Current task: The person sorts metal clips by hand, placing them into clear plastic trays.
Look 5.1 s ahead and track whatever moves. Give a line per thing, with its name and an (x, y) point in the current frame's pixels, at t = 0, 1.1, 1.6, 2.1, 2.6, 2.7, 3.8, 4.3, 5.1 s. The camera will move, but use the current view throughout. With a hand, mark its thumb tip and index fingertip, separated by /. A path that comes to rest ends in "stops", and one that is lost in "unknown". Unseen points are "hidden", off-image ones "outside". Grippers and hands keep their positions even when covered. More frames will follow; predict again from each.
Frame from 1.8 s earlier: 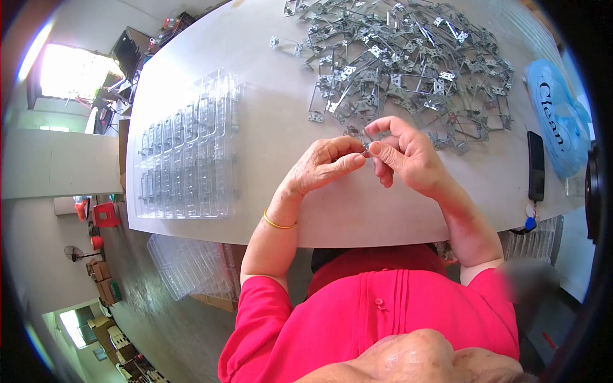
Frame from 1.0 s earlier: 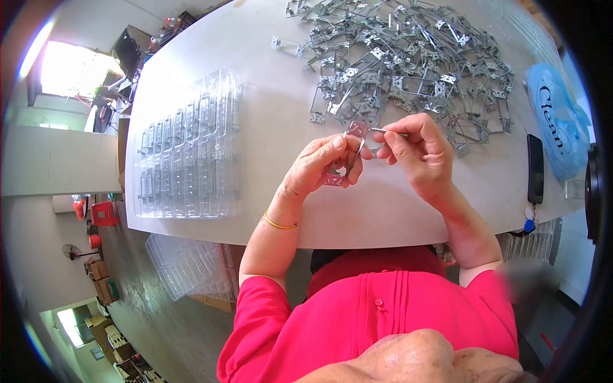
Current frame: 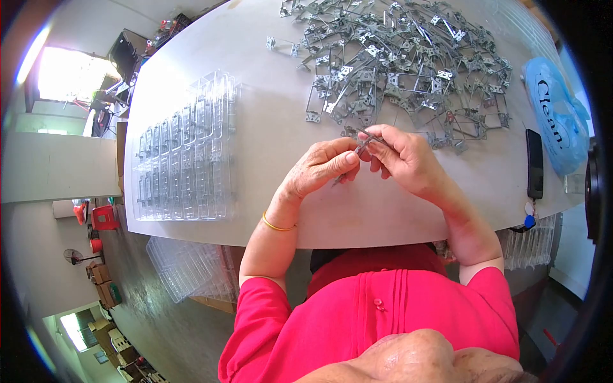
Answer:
metal wire clip: (352, 156) (347, 159) (350, 156) (351, 148) (358, 145) (362, 139) (345, 100) (339, 98) (212, 96)
thin metal pin: (374, 137) (370, 135) (364, 138) (372, 133) (365, 131) (374, 117) hidden (340, 185) (341, 184)
left hand: (359, 154)/(368, 160) (343, 140)/(367, 155) (356, 150)/(368, 154) (359, 147)/(359, 142) (364, 153)/(360, 137) (337, 127)/(345, 120) (330, 125)/(329, 127) (325, 122)/(324, 123) (204, 106)/(208, 113)
right hand: (374, 143)/(367, 134) (383, 136)/(387, 137) (376, 137)/(381, 152) (384, 135)/(389, 144) (377, 134)/(380, 136) (387, 122)/(388, 125) (394, 136)/(392, 132) (355, 184)/(360, 184) (355, 184)/(361, 180)

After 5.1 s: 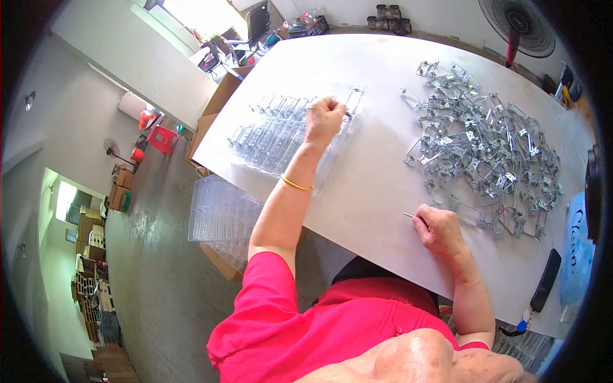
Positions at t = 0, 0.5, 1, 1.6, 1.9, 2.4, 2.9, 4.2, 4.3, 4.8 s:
metal wire clip: (352, 102) (339, 102) (341, 106) (344, 113) stops
left hand: (345, 106)/(344, 112) (331, 105)/(327, 108) (334, 110)/(332, 112) (349, 140)/(346, 132) (384, 236)/(384, 202) (384, 240)/(383, 205) (384, 241)/(383, 205) (382, 241)/(381, 206) stops
right hand: (418, 221)/(424, 220) (418, 219)/(424, 219) (418, 218)/(424, 219) (418, 218)/(423, 219) (420, 211)/(424, 212) (416, 214)/(418, 214) (418, 215)/(417, 212) (399, 207)/(399, 204) (400, 209)/(400, 205) (399, 213)/(405, 210)

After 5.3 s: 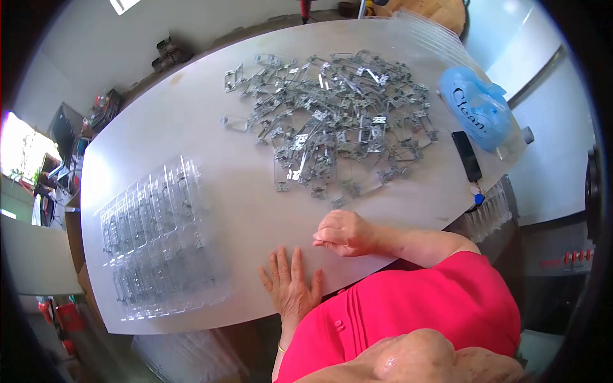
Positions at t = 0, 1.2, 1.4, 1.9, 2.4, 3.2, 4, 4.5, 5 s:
clear plastic tray: (182, 357) (182, 357) (182, 357) (172, 357) outside (132, 274) (155, 261) (157, 254) (157, 253)
left hand: (319, 271)/(296, 250) (192, 363)/(188, 363) (190, 366)/(186, 368) (191, 363)/(189, 364) outside (140, 309)/(141, 312) (152, 294)/(151, 298) (157, 288)/(155, 293) (158, 286)/(156, 292)

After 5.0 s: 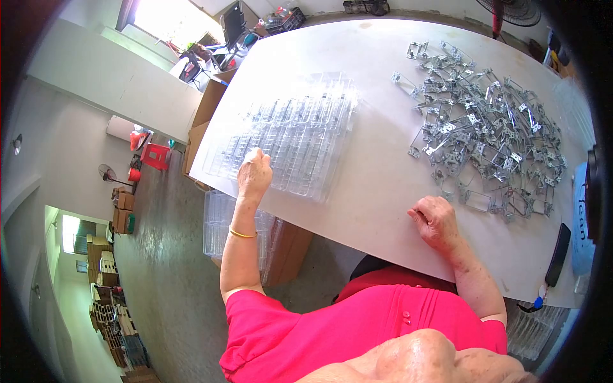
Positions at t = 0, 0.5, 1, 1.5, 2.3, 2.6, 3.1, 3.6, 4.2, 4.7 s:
left hand: (268, 157)/(263, 161) (269, 158)/(264, 161) (269, 158)/(264, 162) (264, 164)/(258, 161) (225, 173)/(228, 168) (227, 165)/(230, 168) (231, 179)/(230, 176) (294, 219)/(289, 214) (358, 258)/(359, 255) (412, 276)/(413, 271)

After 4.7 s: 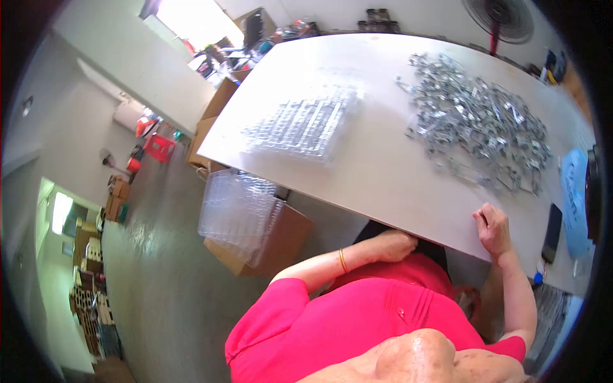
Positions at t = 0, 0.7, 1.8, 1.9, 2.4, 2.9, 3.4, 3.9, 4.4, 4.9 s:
left hand: (410, 250)/(410, 247) (402, 266)/(401, 263) (410, 269)/(409, 268) (414, 262)/(413, 262) (423, 237)/(422, 237) (423, 235)/(423, 231) (416, 257)/(410, 257) (450, 194)/(439, 192) (463, 143)/(451, 134) (450, 159)/(436, 139)
right hand: (478, 215)/(484, 217) (490, 219)/(496, 221) (491, 225)/(493, 227) (492, 230)/(494, 229) (492, 231)/(494, 230) (491, 221)/(494, 223) (491, 219)/(495, 219) (491, 221)/(495, 219) stops

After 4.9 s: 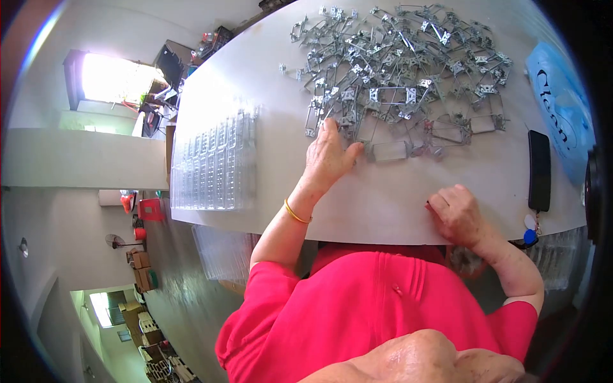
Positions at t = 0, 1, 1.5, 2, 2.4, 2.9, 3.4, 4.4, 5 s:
thin metal pin: hidden (330, 114) (343, 130) (352, 133) (348, 129) (344, 123) (337, 133) (337, 136) (335, 138)
metal wire clip: (349, 140) (327, 154) (331, 154) (339, 155) (343, 146) (326, 156) (331, 160) (329, 161) (336, 153)
left hand: (359, 146)/(335, 129) (320, 142)/(337, 135) (323, 140)/(340, 136) (335, 145)/(349, 146) (353, 164)/(340, 131) (317, 138)/(347, 132) (322, 142)/(349, 133) (328, 152)/(346, 140) (343, 163)/(346, 137)
right hand: (432, 208)/(436, 206) (329, 119)/(328, 110) (346, 126)/(350, 123) (349, 135)/(354, 135) (347, 133)/(353, 131) (352, 127)/(353, 120) (343, 134)/(346, 129) (340, 140)/(353, 146) (340, 135)/(352, 162)

